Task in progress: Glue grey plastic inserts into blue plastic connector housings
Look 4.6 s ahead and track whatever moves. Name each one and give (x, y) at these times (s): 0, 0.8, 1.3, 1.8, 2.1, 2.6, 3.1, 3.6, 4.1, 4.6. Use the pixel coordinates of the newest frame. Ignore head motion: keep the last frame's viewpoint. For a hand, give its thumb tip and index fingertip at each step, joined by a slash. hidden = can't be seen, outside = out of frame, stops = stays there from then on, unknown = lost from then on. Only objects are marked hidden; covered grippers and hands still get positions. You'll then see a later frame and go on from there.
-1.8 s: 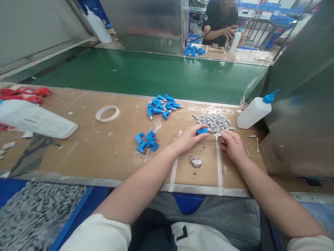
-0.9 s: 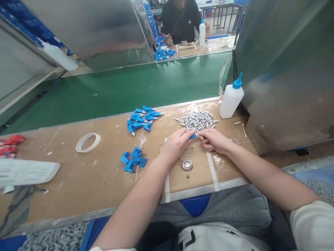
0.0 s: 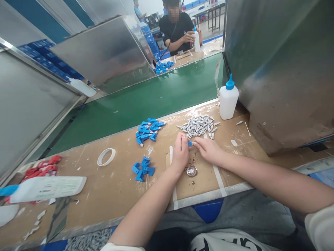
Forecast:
blue connector housing: (189, 143) (143, 133) hidden hidden hidden hidden hidden hidden hidden hidden
blue connector housing: hidden hidden (146, 159) (154, 160) (176, 134) (186, 141) (190, 144) (187, 146) (189, 143) (142, 137)
grey plastic insert: hidden hidden (207, 129) (196, 149) (195, 166) (195, 156) (196, 141) (192, 144) (194, 142) hidden
left hand: (185, 135)/(188, 142) (146, 135)/(146, 131) (154, 170)/(153, 170) (162, 160)/(160, 158) (185, 135)/(183, 131) (193, 142)/(192, 140) (197, 146)/(195, 146) (182, 135)/(187, 145) (186, 134)/(188, 143) (145, 138)/(142, 136)
right hand: (193, 144)/(196, 149) (213, 136)/(213, 135) (205, 131)/(206, 128) (196, 155)/(196, 149) (197, 167)/(196, 165) (195, 156)/(198, 157) (197, 140)/(199, 143) (195, 146)/(201, 150) (194, 142)/(197, 146) (200, 142)/(200, 142)

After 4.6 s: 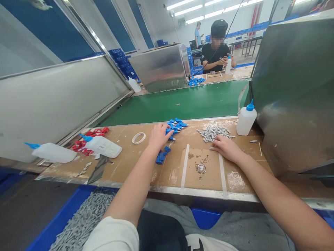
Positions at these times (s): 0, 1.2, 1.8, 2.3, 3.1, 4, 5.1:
blue connector housing: hidden (199, 135) (203, 143) (202, 148) (201, 149) hidden hidden
grey plastic insert: (212, 148) (203, 162) (210, 142) (208, 148) (207, 149) hidden hidden
blue connector housing: hidden hidden hidden hidden hidden (162, 155) (196, 140)
left hand: (171, 131)/(169, 130) (202, 137)/(200, 133) (207, 146)/(208, 144) (204, 138)/(207, 142) (196, 129)/(206, 132) (168, 154)/(161, 152) (199, 133)/(201, 131)
right hand: (212, 147)/(213, 148) (203, 160)/(206, 163) (213, 143)/(210, 144) (209, 150)/(214, 155) (207, 150)/(211, 154) (218, 144)/(219, 144) (207, 163)/(204, 165)

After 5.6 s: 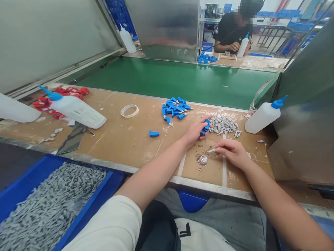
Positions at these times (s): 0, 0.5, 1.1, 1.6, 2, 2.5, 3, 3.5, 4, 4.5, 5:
blue connector housing: (204, 131) (214, 134) (214, 135) (203, 141) (204, 143) (211, 136) (178, 115) hidden hidden hidden hidden
grey plastic insert: (212, 150) (229, 136) (219, 135) (210, 141) (208, 144) (215, 137) hidden hidden hidden hidden hidden
blue connector housing: (207, 123) (208, 127) (208, 131) (204, 127) (205, 130) (200, 130) (198, 126) (197, 123) (204, 121) (209, 126) (209, 133)
grey plastic insert: hidden hidden hidden hidden hidden hidden hidden (220, 135) (212, 150) (206, 157) (219, 136)
left hand: (209, 123)/(214, 118) (215, 128)/(209, 132) (214, 130)/(208, 133) (196, 110)/(205, 117) (198, 116)/(208, 122) (215, 133)/(211, 133) (182, 119)/(177, 115) (198, 111)/(201, 124) (210, 120)/(209, 126) (212, 122)/(207, 122) (211, 123)/(208, 134)
right hand: (215, 148)/(213, 151) (230, 129)/(228, 138) (221, 134)/(220, 142) (211, 141)/(213, 148) (209, 144)/(211, 150) (215, 138)/(214, 143) (226, 141)/(227, 141) (222, 137)/(216, 134) (214, 149)/(212, 150) (208, 156)/(207, 159) (222, 137)/(221, 136)

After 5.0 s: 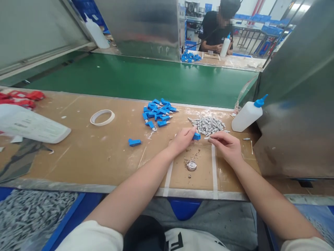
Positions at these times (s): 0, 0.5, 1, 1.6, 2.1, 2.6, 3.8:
blue connector housing: (197, 136) (199, 140) (198, 139) (199, 137) (149, 111) hidden hidden
blue connector housing: (135, 142) (135, 142) (135, 142) (135, 142) (135, 142) hidden (199, 133)
left hand: (198, 126)/(196, 137) (199, 126)/(197, 143) (198, 131)/(192, 142) (198, 131)/(194, 142) (156, 112)/(148, 107) (163, 133)/(162, 135) (200, 124)/(200, 133)
right hand: (210, 140)/(209, 139) (208, 144)/(203, 144) (205, 141)/(206, 147) (203, 139)/(203, 143) (222, 137)/(223, 137) (214, 137)/(210, 136) (214, 138)/(212, 138)

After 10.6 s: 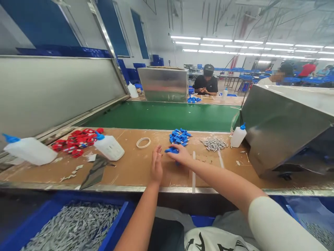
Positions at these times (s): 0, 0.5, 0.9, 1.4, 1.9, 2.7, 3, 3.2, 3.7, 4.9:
handful of blue connector housings: (173, 150) (172, 158) (173, 157) (168, 159) (166, 161) stops
blue connector housing: hidden (180, 162) (180, 162) (182, 161) (201, 139) (204, 147) (203, 150) (204, 150) (204, 150) (206, 152)
grey plastic insert: hidden hidden hidden (210, 149) (211, 156) (209, 165) (211, 149) (209, 148) (208, 149) (208, 151)
left hand: (160, 154)/(162, 145) (175, 164)/(171, 153) (175, 166)/(171, 163) (183, 161)/(182, 159) (204, 137)/(202, 134) (205, 138)/(207, 148) (203, 138)/(206, 147) (203, 138)/(206, 147) (204, 138)/(206, 146) (203, 144)/(206, 147)
right hand: (168, 155)/(169, 149) (192, 149)/(190, 146) (209, 150)/(210, 150) (212, 147)/(212, 147) (212, 155)/(209, 157) (211, 162)/(215, 166) (212, 150)/(212, 150) (212, 149)/(211, 149) (209, 150)/(208, 151) (207, 152)/(211, 156)

